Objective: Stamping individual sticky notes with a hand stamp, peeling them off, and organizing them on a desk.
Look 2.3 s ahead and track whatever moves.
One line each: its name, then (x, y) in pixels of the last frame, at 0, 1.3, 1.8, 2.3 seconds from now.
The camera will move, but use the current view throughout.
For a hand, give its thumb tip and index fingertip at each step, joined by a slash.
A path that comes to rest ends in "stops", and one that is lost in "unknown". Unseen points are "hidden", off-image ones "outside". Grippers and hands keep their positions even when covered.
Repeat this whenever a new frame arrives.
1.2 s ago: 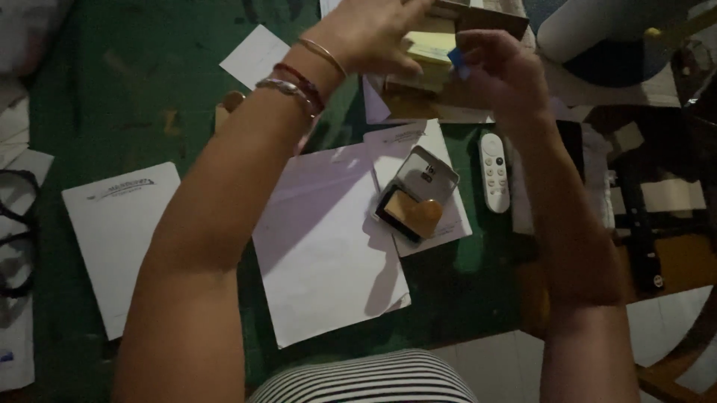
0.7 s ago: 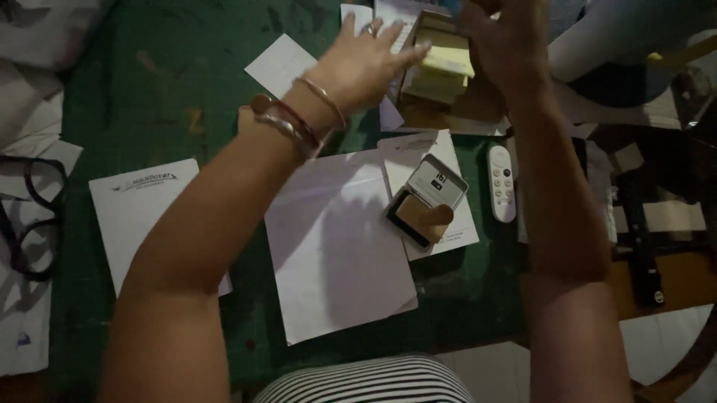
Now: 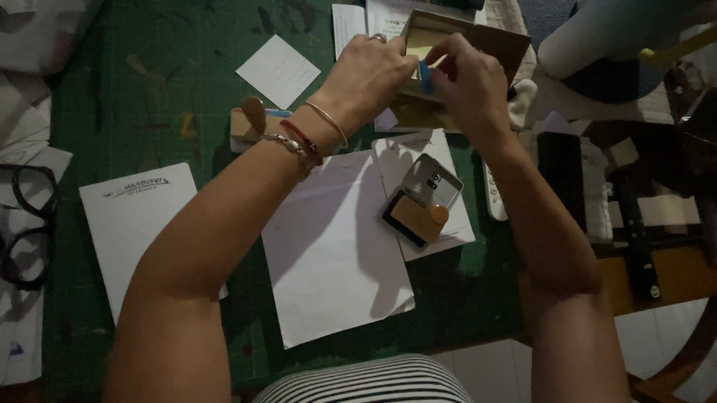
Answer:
small blue sticky note pad: (425, 76) hidden hidden (399, 124)
open brown cardboard box: (459, 72) (458, 74) (444, 73) (438, 81)
left hand: (396, 88)/(407, 66) (386, 78)/(416, 64) (375, 77)/(407, 48) unknown
right hand: (430, 72)/(433, 60) (421, 69)/(422, 61) (482, 27)/(480, 22) (483, 51)/(483, 30)

